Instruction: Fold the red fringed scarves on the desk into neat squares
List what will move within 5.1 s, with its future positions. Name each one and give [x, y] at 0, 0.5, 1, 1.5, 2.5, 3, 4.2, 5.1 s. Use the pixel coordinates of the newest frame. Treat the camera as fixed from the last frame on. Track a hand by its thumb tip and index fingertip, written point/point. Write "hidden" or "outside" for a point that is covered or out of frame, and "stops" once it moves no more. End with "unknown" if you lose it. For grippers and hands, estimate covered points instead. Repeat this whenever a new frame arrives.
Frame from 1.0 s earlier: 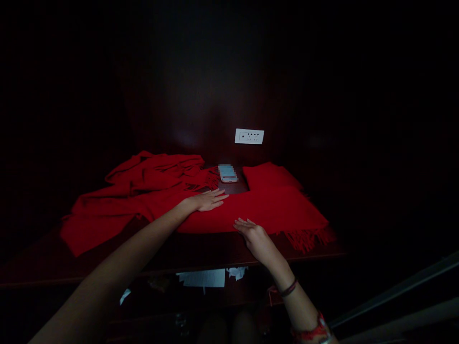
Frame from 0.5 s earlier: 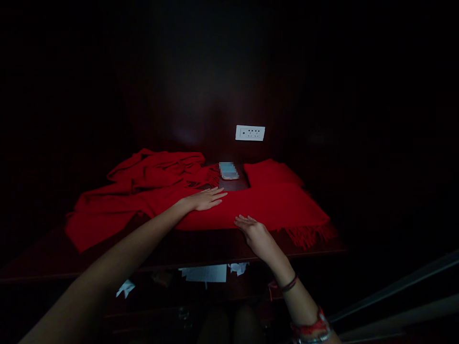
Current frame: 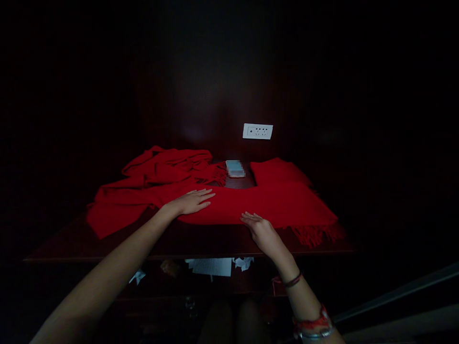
red fringed scarf: [228, 205] [230, 205] [218, 202] [218, 201] [209, 197] [208, 191] [213, 194] [213, 194]
left hand: [209, 204]/[215, 197] [217, 217]/[221, 215] [215, 208]/[216, 209] [210, 212]/[214, 205] [176, 199]/[185, 196] [130, 169]/[136, 165] [208, 194]/[208, 199] [209, 199]/[208, 200]
right hand: [253, 226]/[238, 218] [247, 215]/[243, 214] [228, 215]/[226, 211] [232, 209]/[229, 211] [226, 200]/[222, 204] [232, 193]/[228, 197] [221, 202]/[220, 197] [223, 200]/[221, 197]

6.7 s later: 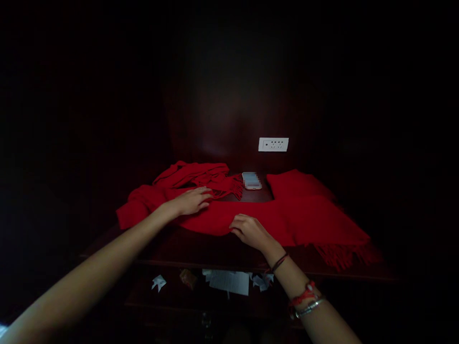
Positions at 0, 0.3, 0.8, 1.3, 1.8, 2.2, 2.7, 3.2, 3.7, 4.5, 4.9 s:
red fringed scarf: [226, 216] [229, 220] [229, 220] [229, 220] [233, 222] [232, 218] [232, 217] [227, 223] stops
left hand: [199, 208]/[207, 199] [204, 225]/[212, 209] [219, 231]/[225, 217] [219, 242]/[231, 229] [206, 224]/[227, 222] [216, 217]/[220, 215] [209, 217]/[211, 220] [189, 226]/[193, 222] [208, 227]/[210, 213] [220, 227]/[219, 211] [193, 224]/[200, 219]
right hand: [232, 229]/[230, 231] [227, 236]/[218, 232] [238, 231]/[236, 215] [245, 236]/[244, 221] [246, 235]/[245, 221] [240, 240]/[238, 219] [245, 227]/[244, 228] [240, 245]/[235, 236] unknown

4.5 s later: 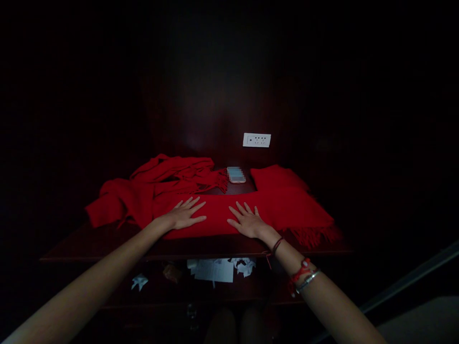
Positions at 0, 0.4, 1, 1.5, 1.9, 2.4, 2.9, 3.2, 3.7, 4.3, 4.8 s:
red fringed scarf: [217, 214] [214, 215] [212, 211] [213, 206] [211, 213] [211, 211] [214, 214] [214, 214] [207, 210] [206, 208] [208, 205]
left hand: [205, 219]/[204, 204] [177, 217]/[184, 212] [153, 198]/[161, 195] [161, 176]/[167, 174] [168, 220]/[185, 212] [161, 205]/[170, 209] [179, 226]/[189, 211] [183, 229]/[205, 222] [191, 223]/[196, 219] [198, 212]/[195, 214] [201, 212]/[201, 211]

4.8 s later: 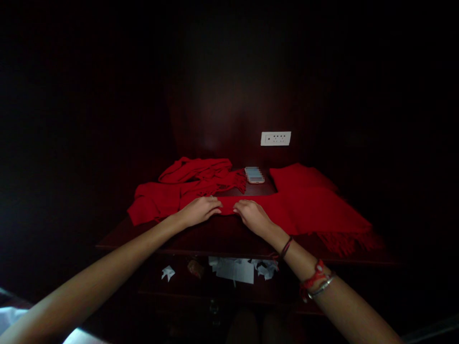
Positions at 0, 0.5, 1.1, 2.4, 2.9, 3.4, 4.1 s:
red fringed scarf: [228, 205] [223, 206] [225, 201] [216, 202] [219, 197] [217, 190] [220, 189]
left hand: [221, 211]/[221, 210] [206, 209]/[206, 210] [206, 207]/[207, 197] [179, 203]/[194, 197] [196, 221]/[195, 213] [187, 187]/[187, 188] [197, 182]/[195, 184]
right hand: [235, 210]/[236, 214] [233, 211]/[234, 214] [244, 195]/[240, 196] [227, 195]/[226, 197] [230, 191]/[229, 193] [234, 182]/[234, 185] [241, 176]/[241, 180]

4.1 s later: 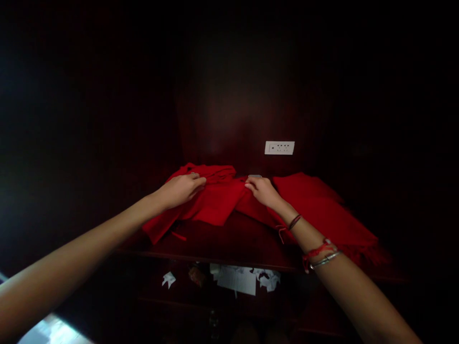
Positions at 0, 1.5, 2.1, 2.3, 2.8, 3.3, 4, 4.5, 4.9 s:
red fringed scarf: [227, 196] [230, 200] [229, 191] [231, 215] [236, 219] stops
left hand: [204, 188]/[202, 190] [190, 191]/[194, 182] [162, 151]/[159, 149] [156, 175]/[160, 175] [212, 208]/[211, 199] [226, 212]/[229, 206] [205, 231]/[210, 230] [206, 231]/[206, 236] [210, 236]/[214, 217]
right hand: [246, 184]/[245, 188] [254, 181]/[252, 184] [242, 194]/[239, 194] [231, 224]/[228, 224] [243, 235]/[241, 221] [249, 224]/[250, 210] [253, 226]/[255, 214] [254, 225]/[256, 213] [247, 243]/[237, 233]

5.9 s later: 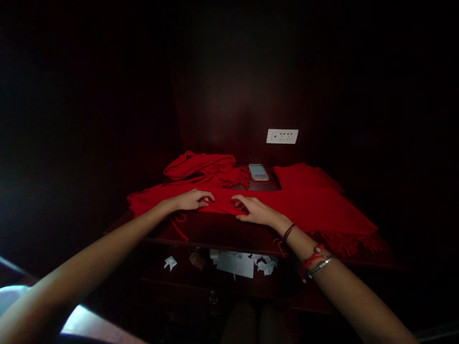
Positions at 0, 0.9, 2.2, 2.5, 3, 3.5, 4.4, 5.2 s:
red fringed scarf: [228, 202] [227, 200] [237, 199] [235, 192] [233, 180] [236, 208] [240, 208] [231, 202]
left hand: [207, 205]/[214, 202] [208, 205]/[206, 205] [205, 195]/[203, 196] [186, 177]/[189, 175] [174, 150]/[176, 143] [162, 204]/[169, 203] [227, 213]/[231, 202] [215, 208]/[216, 210]
right hand: [238, 218]/[230, 199] [239, 209]/[235, 208] [277, 206]/[273, 207] [281, 201]/[279, 203] [283, 201]/[279, 201] [277, 227]/[271, 226] [253, 223]/[251, 207] [239, 219]/[232, 212]

